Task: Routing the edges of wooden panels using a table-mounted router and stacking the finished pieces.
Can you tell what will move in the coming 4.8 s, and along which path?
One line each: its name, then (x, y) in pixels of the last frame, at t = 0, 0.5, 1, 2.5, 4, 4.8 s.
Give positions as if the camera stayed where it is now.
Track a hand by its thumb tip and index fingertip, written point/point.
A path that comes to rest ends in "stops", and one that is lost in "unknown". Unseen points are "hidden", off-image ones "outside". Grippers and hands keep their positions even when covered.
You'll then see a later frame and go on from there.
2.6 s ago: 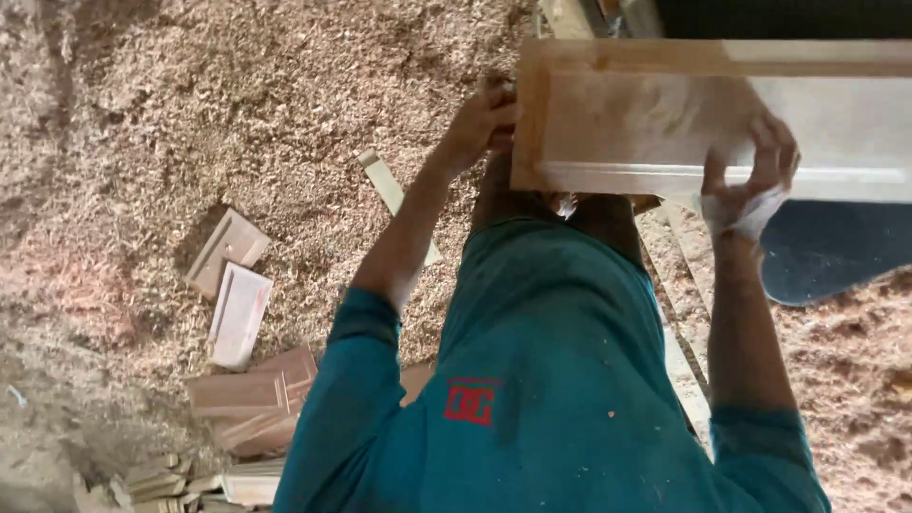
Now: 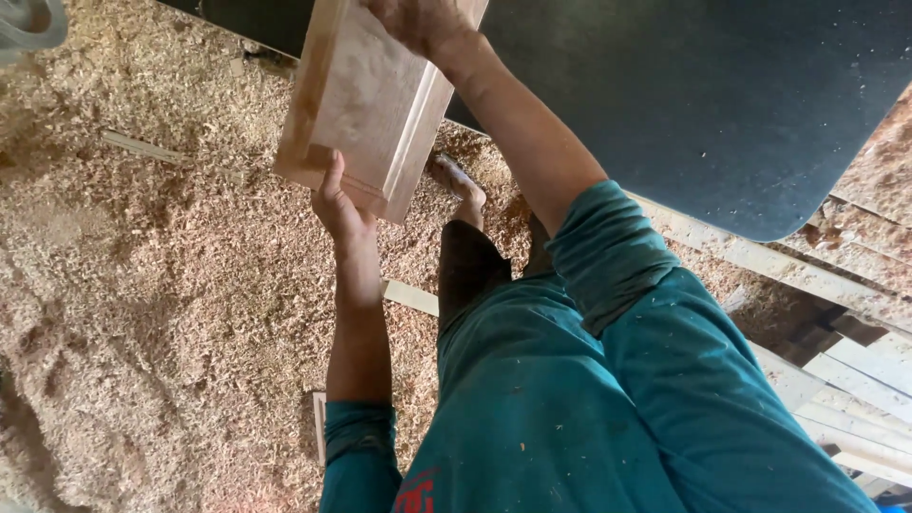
wooden raised panel with dark knot: (392, 57) (350, 38) (342, 99) (597, 69) outside (402, 444)
left hand: (334, 150)/(331, 157) (297, 121)/(292, 130) (295, 220)/(273, 185) (506, 218)/(462, 204) (337, 123)/(321, 117) (445, 488)/(466, 471)

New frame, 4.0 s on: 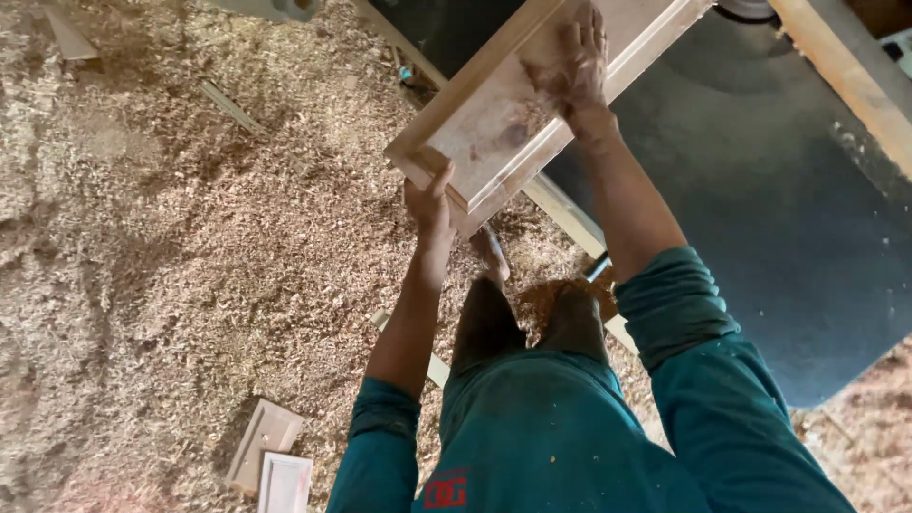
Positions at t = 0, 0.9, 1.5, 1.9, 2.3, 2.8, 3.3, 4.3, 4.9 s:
wooden raised panel with dark knot: (556, 71) (373, 464) outside outside outside outside outside stops
left hand: (452, 163)/(436, 153) outside outside outside outside outside outside outside outside
right hand: (525, 56)/(570, 14) (433, 462)/(438, 474) (416, 488)/(424, 484) (451, 468)/(442, 452) outside (269, 512)/(263, 507) outside outside outside

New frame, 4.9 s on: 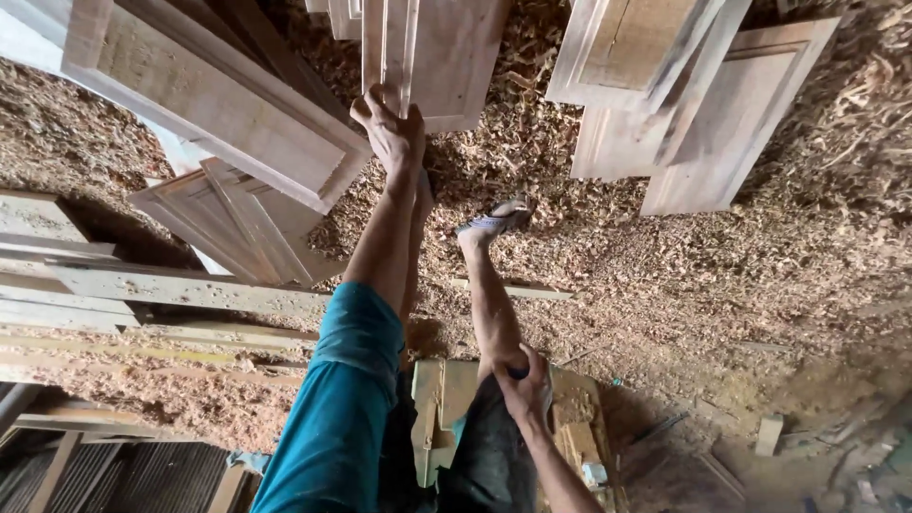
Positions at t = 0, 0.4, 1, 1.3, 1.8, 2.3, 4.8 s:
pinkish-brown wooden raised panel: (456, 54) (459, 67) (488, 107) (690, 57) outside stops
pale wooden raised panel: (388, 40) (388, 40) (388, 40) (388, 40) (436, 31) (474, 32) outside
left hand: (408, 113)/(381, 90) (413, 120)/(407, 128) (411, 185)/(423, 191) (563, 134)/(570, 134) (411, 84)/(374, 55) (451, 73)/(463, 78) (390, 97)/(399, 99)

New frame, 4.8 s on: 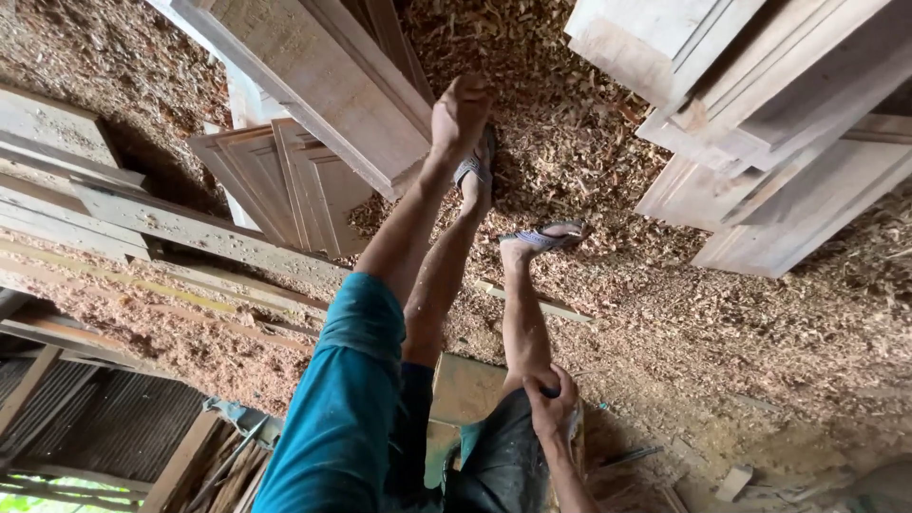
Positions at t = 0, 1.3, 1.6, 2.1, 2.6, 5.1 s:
greyish wooden raised panel: hidden (512, 23) outside outside outside outside
left hand: (484, 92)/(492, 96) (470, 7)/(474, 27) (502, 36)/(517, 47) (506, 74)/(514, 75) (472, 51)/(446, 45) unknown
right hand: (529, 379)/(550, 366) (531, 376)/(552, 362) (529, 374)/(553, 360) (535, 374)/(557, 361) (535, 377)/(558, 362) (432, 134)/(444, 112)

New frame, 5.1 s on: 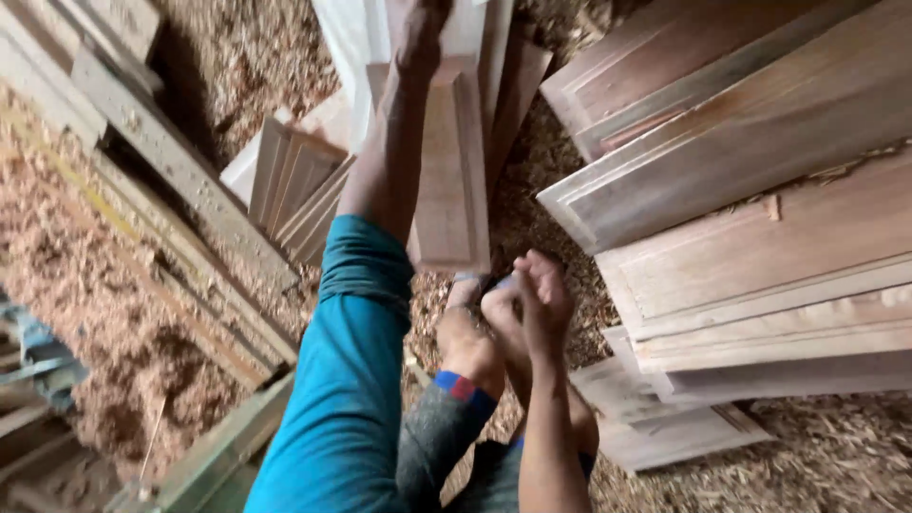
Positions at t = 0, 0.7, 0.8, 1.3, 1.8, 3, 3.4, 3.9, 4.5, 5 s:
long light-brown wooden raised panel: hidden (660, 234) (646, 248) (903, 404) (679, 497) outside outside outside outside outside
right hand: (521, 271)/(530, 258) (713, 258)/(684, 223) (701, 277)/(676, 250) (758, 431)/(702, 377) outside/(601, 510) outside outside outside outside outside

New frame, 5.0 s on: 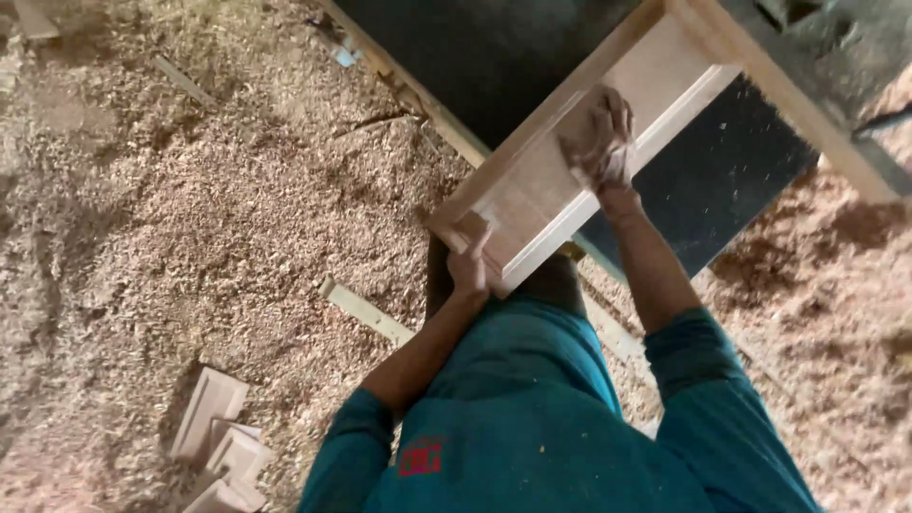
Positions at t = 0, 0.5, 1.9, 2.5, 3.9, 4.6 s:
long light-brown wooden raised panel: (587, 143) (568, 120) (499, 39) (489, 39) (467, 17) outside
left hand: (491, 227)/(481, 233) (475, 196)/(439, 208) (399, 103)/(385, 130) (387, 116)/(380, 135) (364, 100)/(359, 115) (317, 48)/(293, 65)
right hand: (554, 137)/(586, 108) (529, 115)/(565, 71) (464, 52)/(500, 7) (451, 43)/outside (432, 13)/outside outside

